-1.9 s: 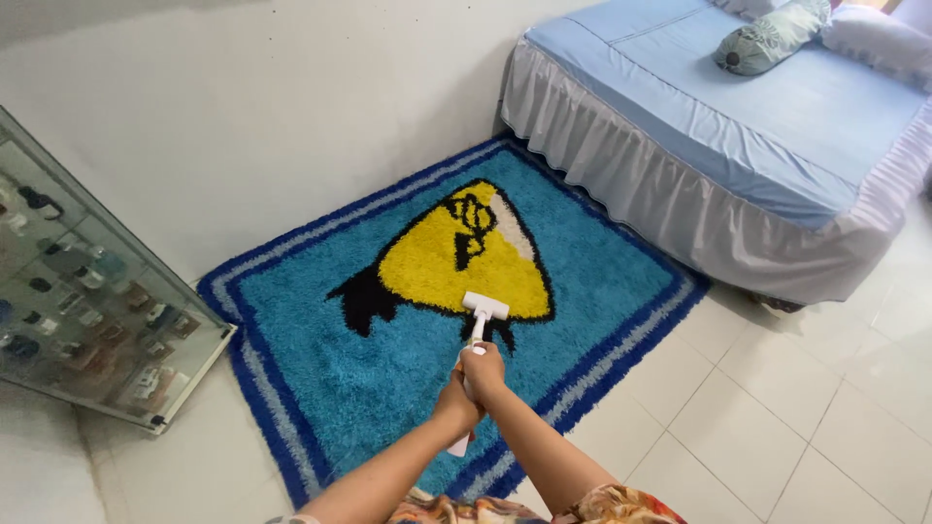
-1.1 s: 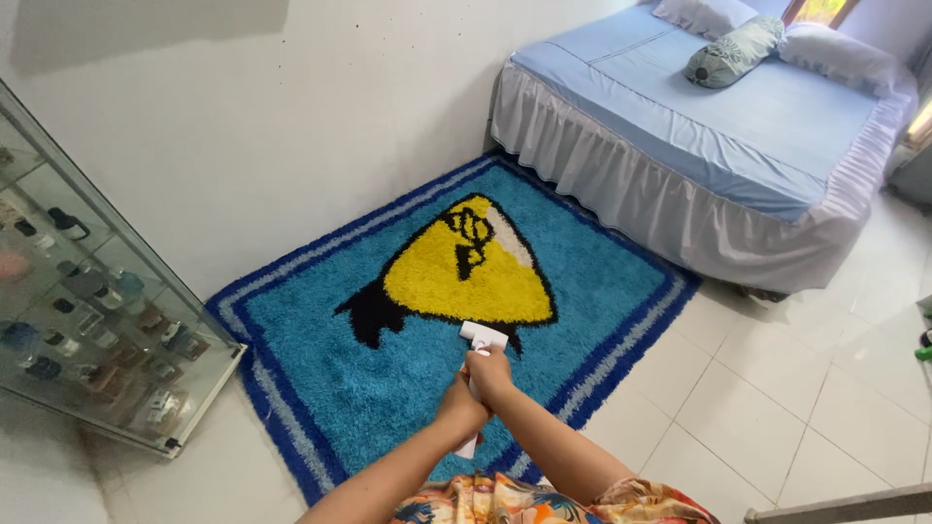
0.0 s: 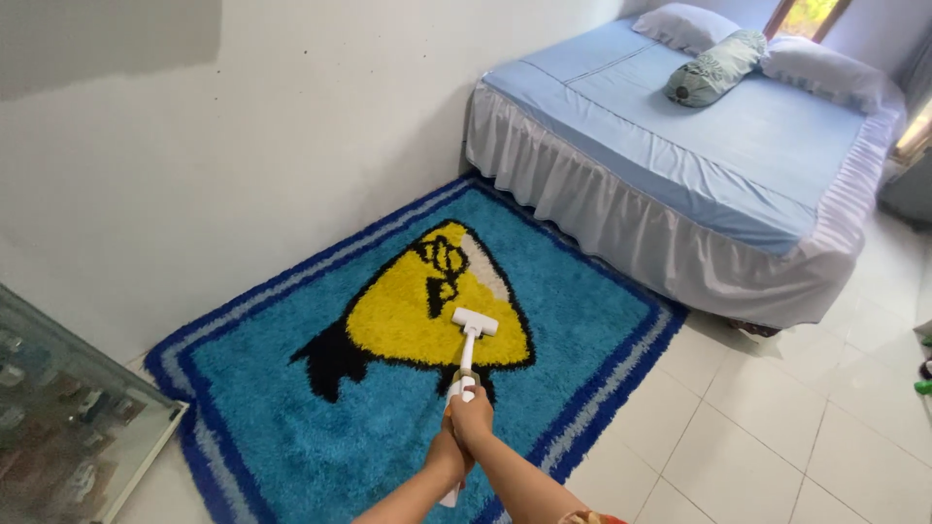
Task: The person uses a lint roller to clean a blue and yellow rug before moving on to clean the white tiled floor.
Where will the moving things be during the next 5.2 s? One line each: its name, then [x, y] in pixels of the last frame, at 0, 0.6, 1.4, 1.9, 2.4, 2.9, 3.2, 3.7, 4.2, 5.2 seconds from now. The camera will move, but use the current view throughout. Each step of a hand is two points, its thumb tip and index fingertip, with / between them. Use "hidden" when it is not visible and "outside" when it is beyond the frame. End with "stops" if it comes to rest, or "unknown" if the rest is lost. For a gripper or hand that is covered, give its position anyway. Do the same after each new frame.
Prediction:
white stick vacuum cleaner: [465, 383] [472, 390] [463, 449] [490, 469] [516, 473] [550, 452] [575, 440] [602, 424] [622, 384] [661, 345]
left hand: [473, 441]/[451, 413] [490, 452]/[462, 421] [472, 519]/[457, 474] outside/[477, 498] outside/[501, 498] outside/[530, 477] [572, 507]/[560, 460] [602, 486]/[589, 445] [623, 439]/[608, 406] [665, 384]/[654, 365]
right hand: [456, 395]/[468, 387] [468, 407]/[479, 394] [455, 448]/[472, 437] [480, 464]/[504, 453] [504, 467]/[526, 461] [532, 451]/[551, 444] [560, 441]/[575, 437] [589, 427]/[603, 422] [609, 386]/[621, 386] [646, 347]/[656, 348]

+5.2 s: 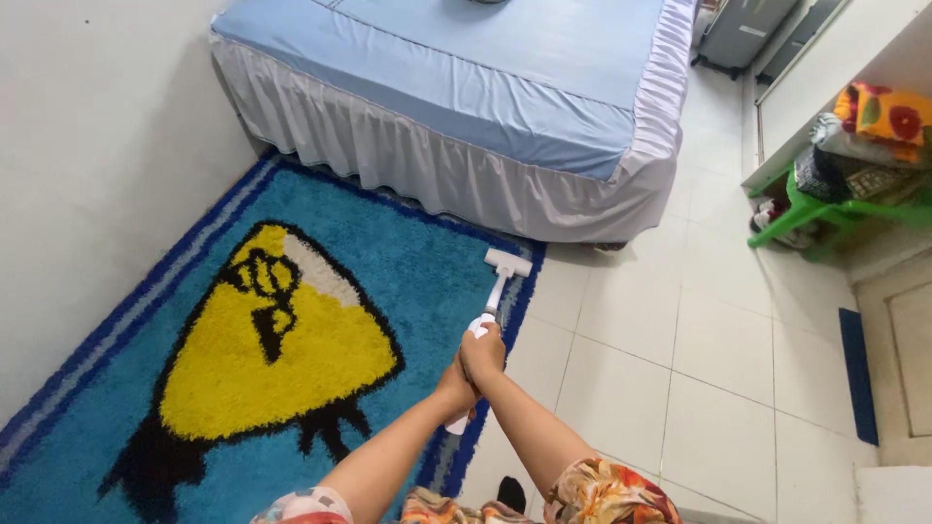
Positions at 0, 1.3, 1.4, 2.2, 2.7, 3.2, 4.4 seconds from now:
white stick vacuum cleaner: [482, 326] [509, 334] [507, 346] [496, 421] [514, 391] [545, 340] [559, 314]
left hand: [488, 379]/[478, 355] [526, 397]/[507, 366] [522, 409]/[503, 378] [508, 494]/[494, 455] [522, 460]/[506, 422] [558, 402]/[536, 365] [564, 374]/[552, 347]
right hand: [470, 331]/[484, 323] [499, 345]/[512, 334] [495, 357]/[509, 345] [486, 418]/[503, 405] [500, 394]/[517, 381] [532, 349]/[544, 338] [543, 323]/[555, 314]

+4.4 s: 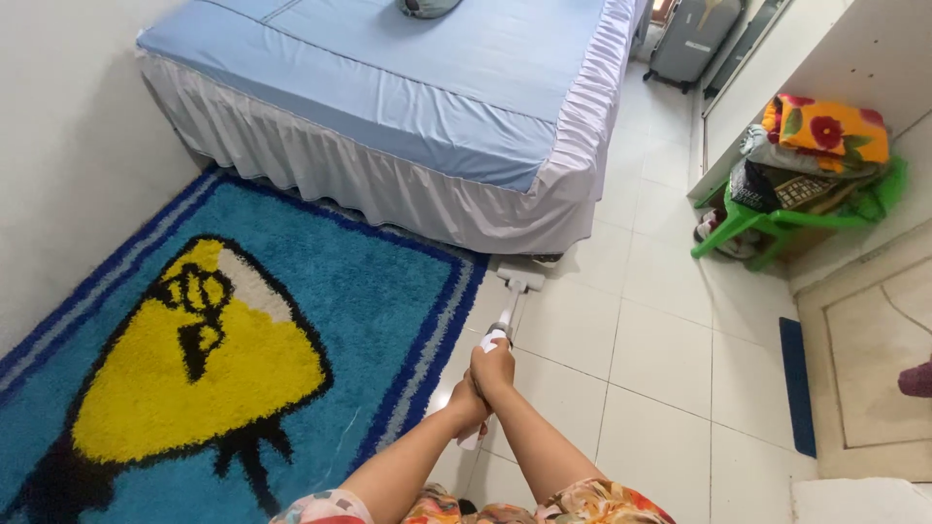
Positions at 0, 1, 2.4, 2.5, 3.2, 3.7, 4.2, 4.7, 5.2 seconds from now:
white stick vacuum cleaner: [495, 338] [464, 432] [524, 337] [525, 335] [511, 364] [486, 410] [458, 465] [467, 442] [480, 390]
left hand: [494, 401]/[486, 372] [454, 510]/[448, 472] [533, 390]/[516, 369] [535, 389]/[517, 369] [517, 422]/[498, 401] [476, 480]/[459, 440] outside/[426, 499] outside/[433, 472] [472, 463]/[452, 415]
right hand: [480, 347]/[495, 337] [447, 428]/[465, 418] [510, 342]/[527, 335] [512, 341]/[528, 334] [496, 366]/[514, 358] [469, 408]/[492, 395] [432, 461]/[458, 445] [444, 446]/[467, 431] [463, 395]/[483, 384]

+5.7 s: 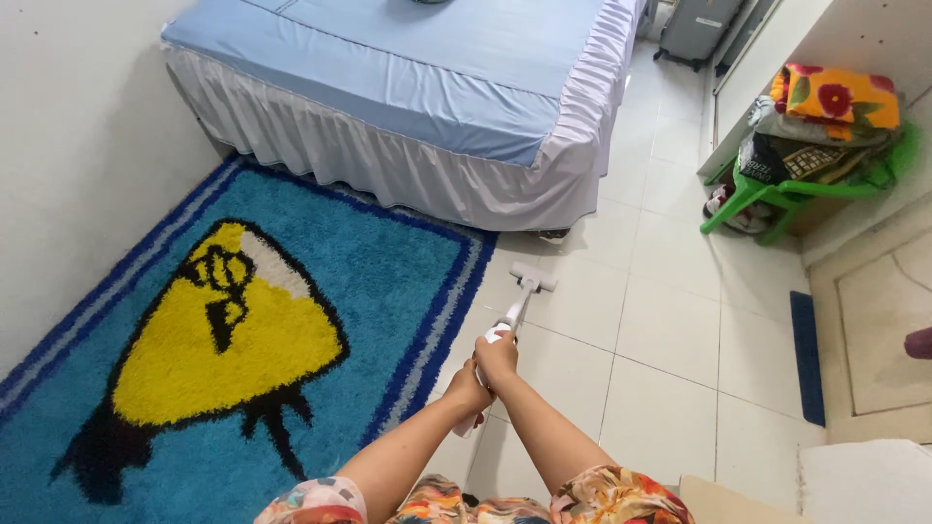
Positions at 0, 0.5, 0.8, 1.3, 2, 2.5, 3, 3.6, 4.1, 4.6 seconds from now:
white stick vacuum cleaner: [498, 332] [491, 349] [467, 387] [422, 455] [431, 452] [456, 399] [456, 393] [425, 442] [395, 500] [385, 520]
left hand: [494, 390]/[476, 358] [484, 409]/[468, 377] [457, 455]/[442, 421] outside/[404, 500] outside/[411, 486] [450, 475]/[435, 435] [451, 465]/[437, 440] outside/[404, 473] outside outside
right hand: [483, 338]/[500, 329] [474, 353]/[493, 345] [449, 390]/[470, 380] [403, 453]/[431, 439] [418, 451]/[444, 436] [440, 409]/[463, 395] [439, 400]/[461, 387] [411, 443]/[437, 429] [387, 478]/[408, 470] [382, 502]/[395, 498]

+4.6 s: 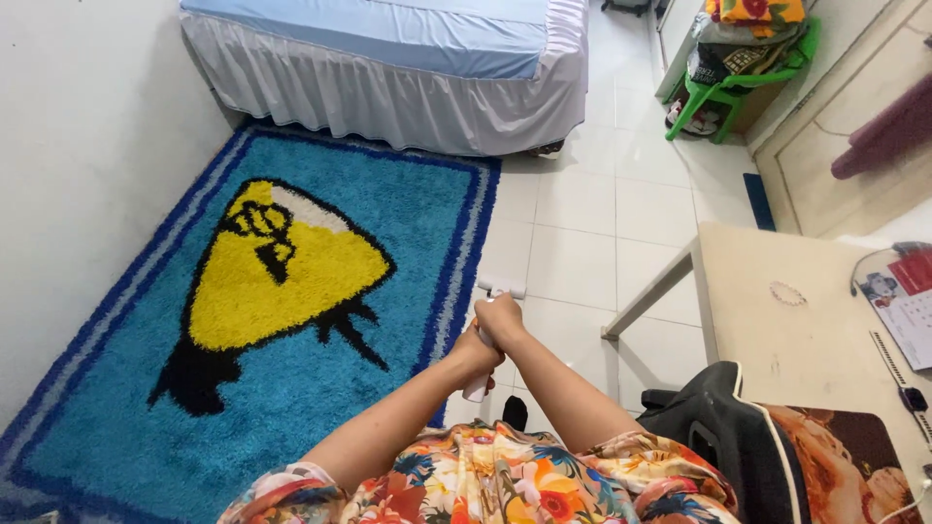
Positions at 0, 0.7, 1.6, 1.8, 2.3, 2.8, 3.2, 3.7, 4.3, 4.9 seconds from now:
white stick vacuum cleaner: [489, 309] [518, 277] [556, 232] [559, 233] [548, 257] [543, 293] [545, 305] [562, 284] [588, 248] [603, 227]
left hand: [500, 356]/[490, 324] [525, 324]/[513, 305] [564, 270]/[550, 258] [565, 271]/[551, 262] [547, 300]/[534, 288] [538, 341]/[530, 326] [537, 354]/[531, 344] [555, 334]/[546, 319] [587, 289]/[577, 279] [605, 262]/[590, 256]
right hand: [481, 304]/[486, 309] [506, 282]/[522, 279] [544, 241]/[559, 239] [545, 243]/[561, 241] [534, 260]/[548, 259] [526, 293]/[543, 291] [528, 306]/[547, 303] [545, 287]/[561, 285] [571, 254]/[588, 254] [584, 236]/[599, 237]

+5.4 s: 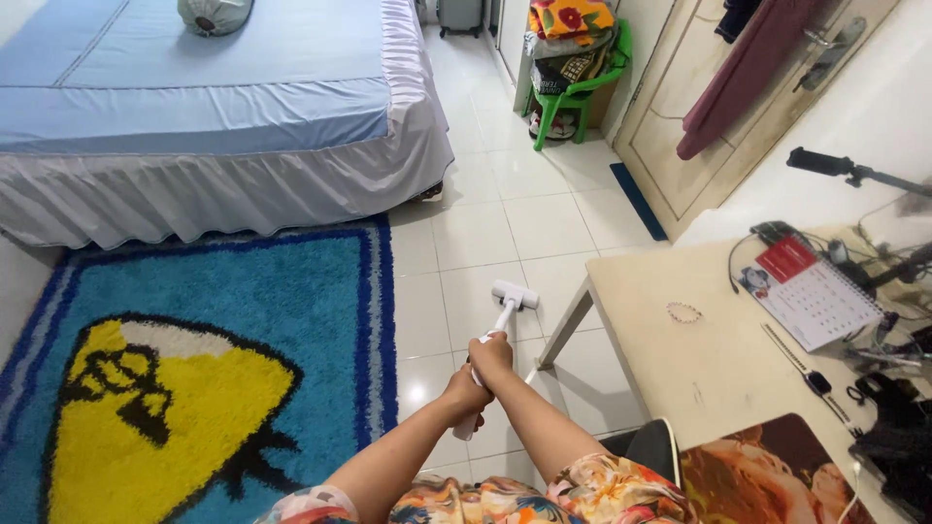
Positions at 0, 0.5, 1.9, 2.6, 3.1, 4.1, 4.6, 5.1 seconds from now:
white stick vacuum cleaner: [489, 336] [476, 374] [499, 316] [503, 301] [473, 325] [470, 330] [481, 291] [504, 261]
left hand: [493, 391]/[483, 377] [473, 433]/[471, 416] [497, 369]/[488, 354] [500, 349]/[489, 335] [464, 377]/[456, 359] [459, 383]/[459, 363] [474, 337]/[467, 322] [505, 301]/[492, 284]
right hand: [476, 341]/[494, 334] [464, 370]/[481, 365] [484, 319]/[501, 314] [488, 308]/[505, 303] [455, 328]/[476, 322] [455, 332]/[466, 332] [466, 295]/[484, 292] [493, 269]/[510, 265]

